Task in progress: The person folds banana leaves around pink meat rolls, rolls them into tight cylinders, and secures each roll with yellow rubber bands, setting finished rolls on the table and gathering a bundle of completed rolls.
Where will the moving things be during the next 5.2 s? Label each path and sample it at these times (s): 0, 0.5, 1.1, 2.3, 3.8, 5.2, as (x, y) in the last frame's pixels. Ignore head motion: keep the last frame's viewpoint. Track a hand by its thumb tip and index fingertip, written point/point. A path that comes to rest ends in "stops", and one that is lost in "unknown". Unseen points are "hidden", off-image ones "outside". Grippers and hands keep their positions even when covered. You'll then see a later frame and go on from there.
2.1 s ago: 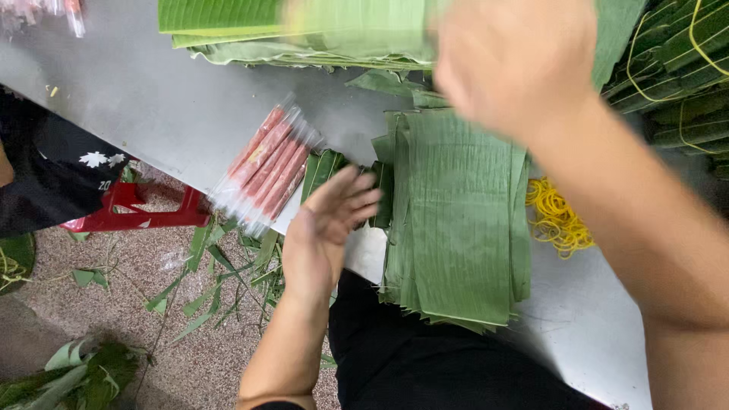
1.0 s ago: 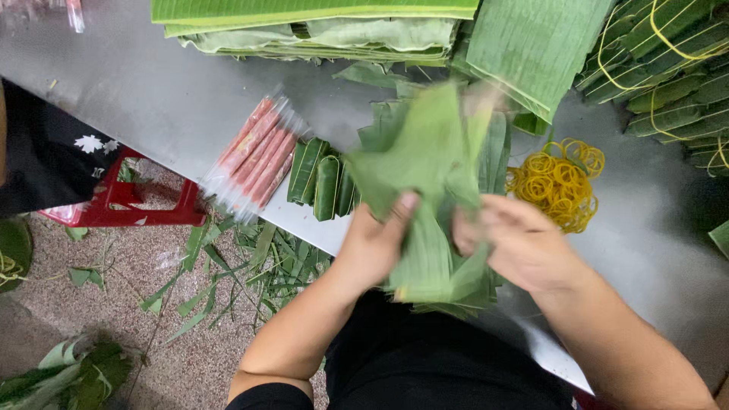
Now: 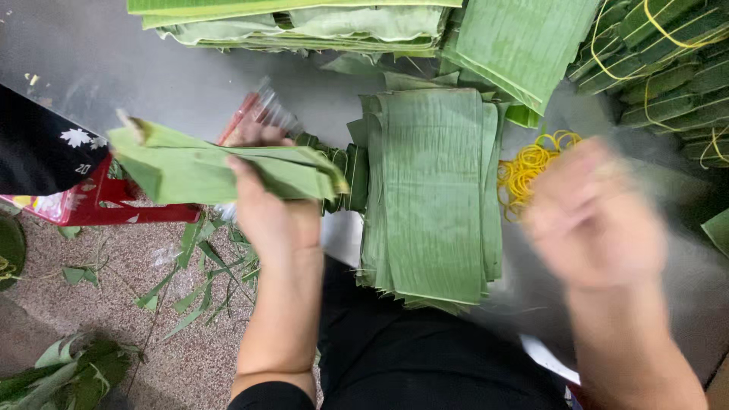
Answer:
banana leaf piece with dry tip: (228, 169) (451, 219) (445, 293) (435, 210) (422, 195) hidden
left hand: (241, 150)/(265, 126) (424, 248)/(439, 231) (443, 281)/(448, 264) (373, 216)/(396, 219) (425, 291)/(424, 270) (420, 228)/(419, 208)
right hand: (568, 199)/(576, 200) (453, 202)/(477, 129) (427, 266)/(454, 245) (463, 235)/(457, 248) (444, 221)/(431, 198) (442, 228)/(438, 200)

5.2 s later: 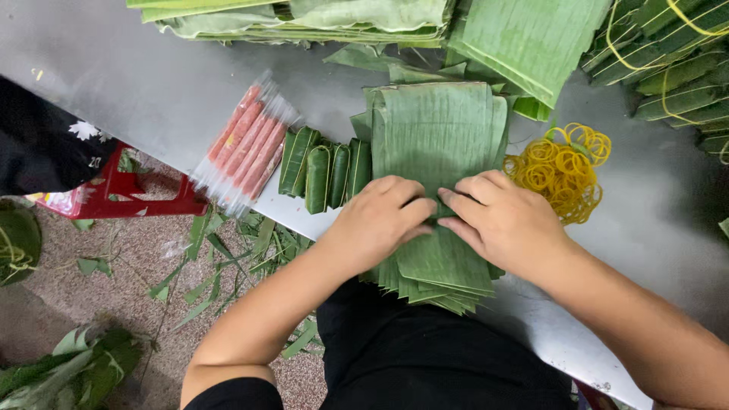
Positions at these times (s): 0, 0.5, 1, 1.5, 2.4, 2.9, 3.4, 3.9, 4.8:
banana leaf wrapper: (435, 182) (432, 178) (435, 163) (431, 187) (452, 228) (449, 263) (441, 262) (467, 275) (460, 277)
left hand: (425, 223)/(425, 203) (421, 196)/(421, 169) (422, 188)/(418, 155) (431, 204)/(422, 153) (439, 280)/(441, 189) (436, 273)/(471, 233) (432, 310)/(439, 213) (457, 302)/(463, 231) (436, 324)/(458, 207)
right hand: (448, 223)/(444, 195) (452, 193)/(446, 166) (460, 188)/(445, 160) (454, 201)/(454, 152) (452, 277)/(448, 205) (451, 272)/(443, 256) (459, 254)/(456, 212) (482, 237)/(458, 230) (511, 213)/(496, 221)

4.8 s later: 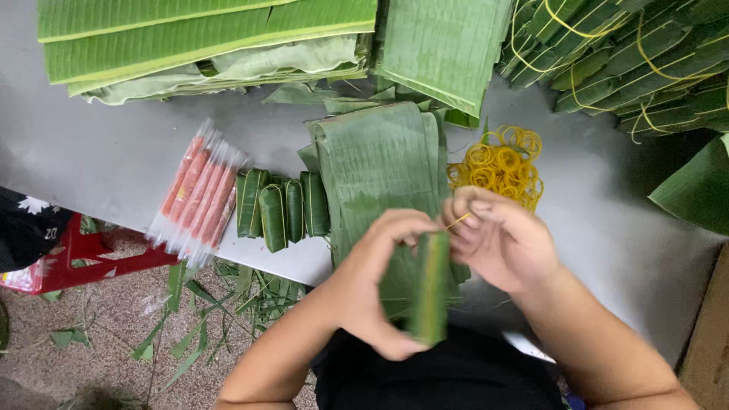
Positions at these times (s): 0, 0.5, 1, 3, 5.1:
banana leaf wrapper: (431, 287) (401, 238) (393, 253) (316, 203) (316, 203)
banana leaf wrapper: hidden hidden hidden (207, 39) (387, 45)
left hand: (420, 336)/(421, 217) (397, 292)/(411, 195) (428, 281)/(363, 216) (226, 236)/(248, 171) outside
right hand: (472, 214)/(460, 224) (418, 299)/(425, 293) (487, 238)/(437, 197) (321, 27)/(315, 18) (432, 42)/(428, 64)

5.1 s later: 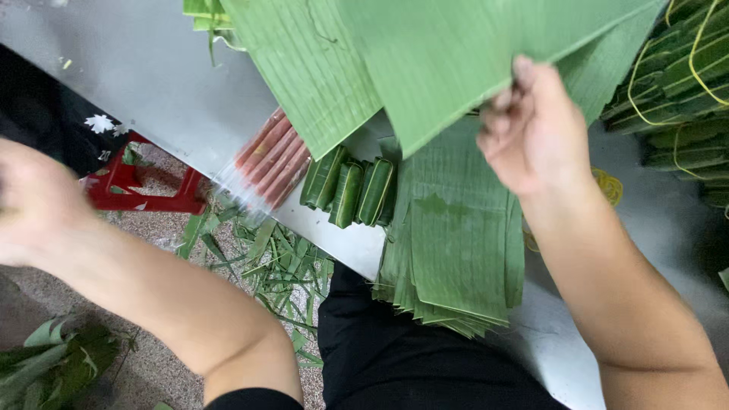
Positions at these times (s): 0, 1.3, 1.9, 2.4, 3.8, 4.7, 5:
banana leaf wrapper: (478, 57) (464, 145) (442, 150) (311, 151) (467, 213) stops
banana leaf piece with dry tip: (302, 63) (302, 63) (302, 63) (302, 63) (323, 89) (354, 204) (268, 215)
left hand: outside/(7, 124) (386, 200)/(397, 183) (383, 195)/(395, 174) (257, 147)/(282, 119) (271, 104)/(265, 88) (364, 222)/(369, 194) (311, 213)/(318, 205)
right hand: (524, 66)/(513, 86) (465, 236)/(452, 238) (440, 253)/(430, 258) (609, 201)/(555, 218) (366, 93)/(358, 78) (391, 206)/(405, 156) (377, 228)/(370, 226)

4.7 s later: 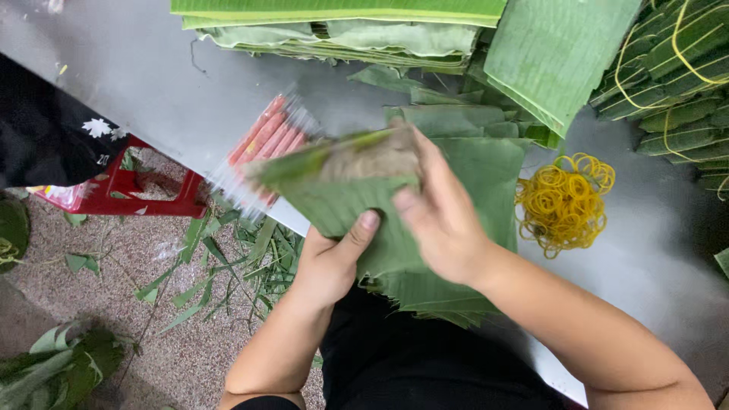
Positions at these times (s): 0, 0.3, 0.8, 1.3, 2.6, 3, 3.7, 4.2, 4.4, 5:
banana leaf piece with dry tip: (353, 194) (270, 209) (104, 283) (272, 156) (249, 188) (428, 261) (454, 269) (575, 169) (532, 152) (462, 218)
large bright green banana leaf: (336, 7) (336, 7) (336, 7) (307, 54) (363, 49) stops
left hand: (364, 215)/(368, 188) (310, 210)/(318, 202) (76, 284)/(72, 242) (196, 146)/(264, 107) (321, 248)/(324, 203) (419, 235)/(434, 223) (418, 283)/(419, 265) (293, 282)/(268, 260) (389, 295)/(388, 258) (267, 162)/(264, 153)
right hand: (389, 197)/(402, 147) (377, 219)/(370, 218) (330, 51)/(338, 39) (455, 40)/(438, 30) (397, 161)/(398, 94) (452, 364)/(416, 301) (471, 261)/(455, 250) (603, 189)/(605, 167) (529, 212)/(523, 193) (450, 270)/(428, 244)

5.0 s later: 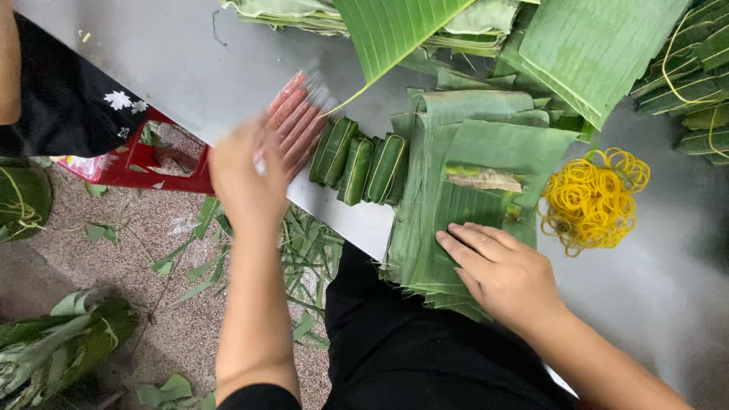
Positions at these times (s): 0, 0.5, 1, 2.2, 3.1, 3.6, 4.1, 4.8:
banana leaf wrapper: (499, 154) (499, 154) (499, 154) (499, 154) (499, 154) (499, 154) (499, 154) (494, 172)
banana leaf piece with dry tip: (478, 211) (473, 207) (466, 215) (459, 225) (460, 232) (461, 230) (475, 205) hidden
pink meat roll in plastic: hidden (269, 105) (452, 240) hidden hidden hidden hidden hidden
left hand: (283, 143)/(281, 133) (284, 127)/(269, 109) (402, 221)/(432, 233) (439, 259)/(446, 236) (441, 262)/(454, 247) (447, 256)/(451, 231) (453, 224)/(461, 209) (465, 197)/(468, 166)
right hand: (461, 263)/(441, 235) (437, 272)/(436, 234) (504, 245)/(482, 268) (464, 266)/(471, 238) (473, 266)/(473, 247) (465, 259)/(473, 233) (476, 234)/(485, 208) (490, 205)/(487, 177)

